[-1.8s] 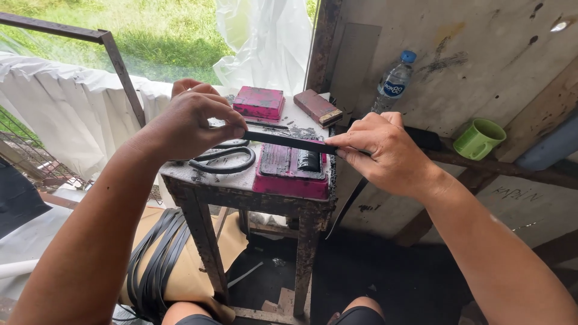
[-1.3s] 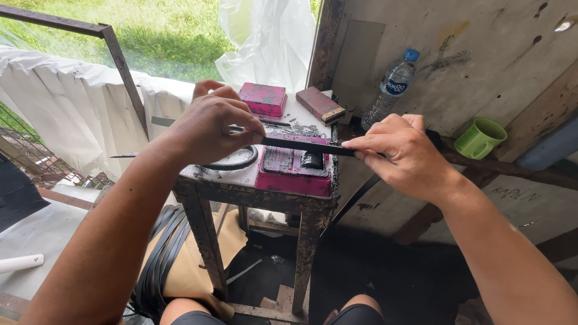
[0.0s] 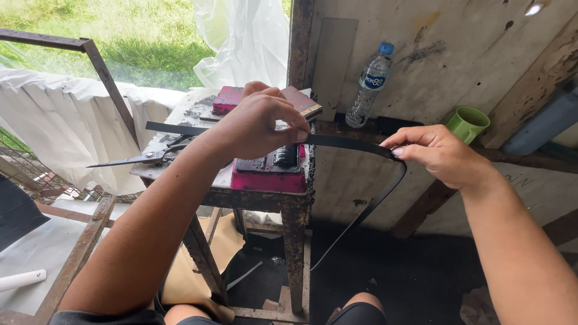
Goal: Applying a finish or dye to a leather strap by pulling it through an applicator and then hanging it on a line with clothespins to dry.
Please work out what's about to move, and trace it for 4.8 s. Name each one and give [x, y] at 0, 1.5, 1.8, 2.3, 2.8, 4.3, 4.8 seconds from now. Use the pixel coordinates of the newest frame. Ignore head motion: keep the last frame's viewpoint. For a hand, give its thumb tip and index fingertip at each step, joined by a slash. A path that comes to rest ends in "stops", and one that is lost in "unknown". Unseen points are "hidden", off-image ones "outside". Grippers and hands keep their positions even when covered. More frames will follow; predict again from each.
black leather strap: [361, 145] [294, 143] [306, 144] [348, 146] [369, 150] [327, 142] [315, 144]
left hand: [308, 138]/[307, 136] [218, 135]/[220, 128] [231, 138]/[234, 133] [277, 144]/[278, 140] [297, 137]/[297, 138] [229, 140]/[227, 135] [217, 140]/[219, 135]
right hand: [399, 152]/[382, 146] [325, 142]/[309, 142] [337, 142]/[323, 141] [377, 146]/[365, 143] [398, 151]/[384, 147] [347, 137]/[333, 137] [335, 141]/[322, 141]

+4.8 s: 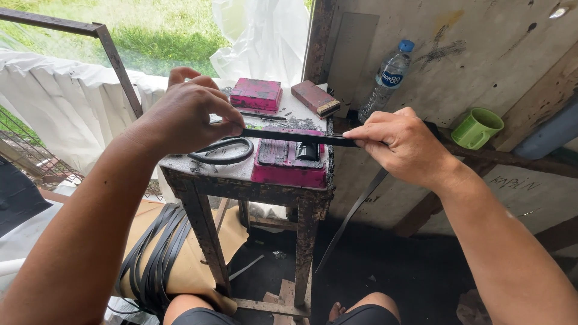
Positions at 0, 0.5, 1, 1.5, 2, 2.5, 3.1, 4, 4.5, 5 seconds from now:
black leather strap: [339, 141] [377, 144] [402, 149] [428, 151] [449, 153] [480, 145] [477, 111] [458, 113] [472, 121] [473, 133]
left hand: [239, 133]/[242, 128] [283, 138]/[284, 135] [297, 141]/[297, 138] [311, 138]/[309, 140] [321, 139]/[318, 143] [343, 146]/[346, 140] [332, 129]/[324, 135] [322, 130]/[317, 128] [338, 129]/[337, 126] [376, 92]/[373, 96]
right hand: [359, 139]/[345, 138] [398, 145]/[385, 141] [421, 149]/[408, 143] [448, 151]/[435, 146] [465, 152]/[453, 147] [495, 142]/[487, 136] [495, 110]/[485, 105] [473, 109]/[463, 107] [483, 120]/[474, 114] [475, 145]/[471, 136]

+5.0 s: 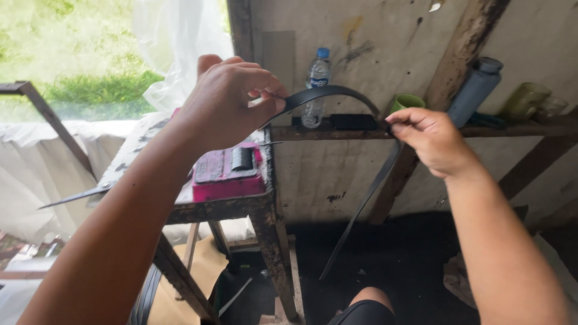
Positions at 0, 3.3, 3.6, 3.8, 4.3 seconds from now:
black leather strap: [379, 117] outside outside outside outside
right hand: [393, 128]/[388, 120] outside outside outside outside

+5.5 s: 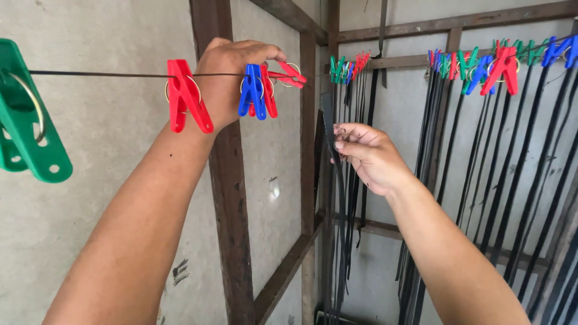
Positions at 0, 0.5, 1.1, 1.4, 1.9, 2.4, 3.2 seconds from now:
black leather strap: [340, 203] [341, 196] [340, 194] [338, 194] [319, 194] [322, 203] [321, 207]
red clothespin: [289, 75] [293, 77] [295, 77] [303, 67] [312, 70] [321, 71] [327, 71]
left hand: [260, 81]/[283, 61] [281, 67]/[289, 62] [285, 73]/[297, 62] [289, 55]/[293, 32] [314, 59]/[313, 61] [322, 61]/[324, 62] [325, 61]/[335, 55]
right hand: [338, 148]/[334, 131] [332, 141]/[324, 124] [332, 136]/[324, 119] [328, 137]/[319, 118] [334, 155]/[314, 146] [334, 216]/[317, 208] [334, 253]/[314, 251]

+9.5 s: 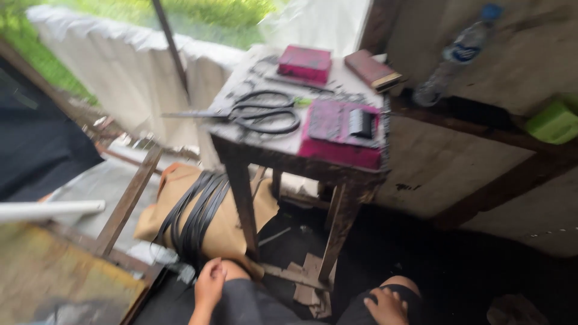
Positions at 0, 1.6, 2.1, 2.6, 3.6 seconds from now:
black leather strap: hidden hidden hidden [266, 264] [238, 229]

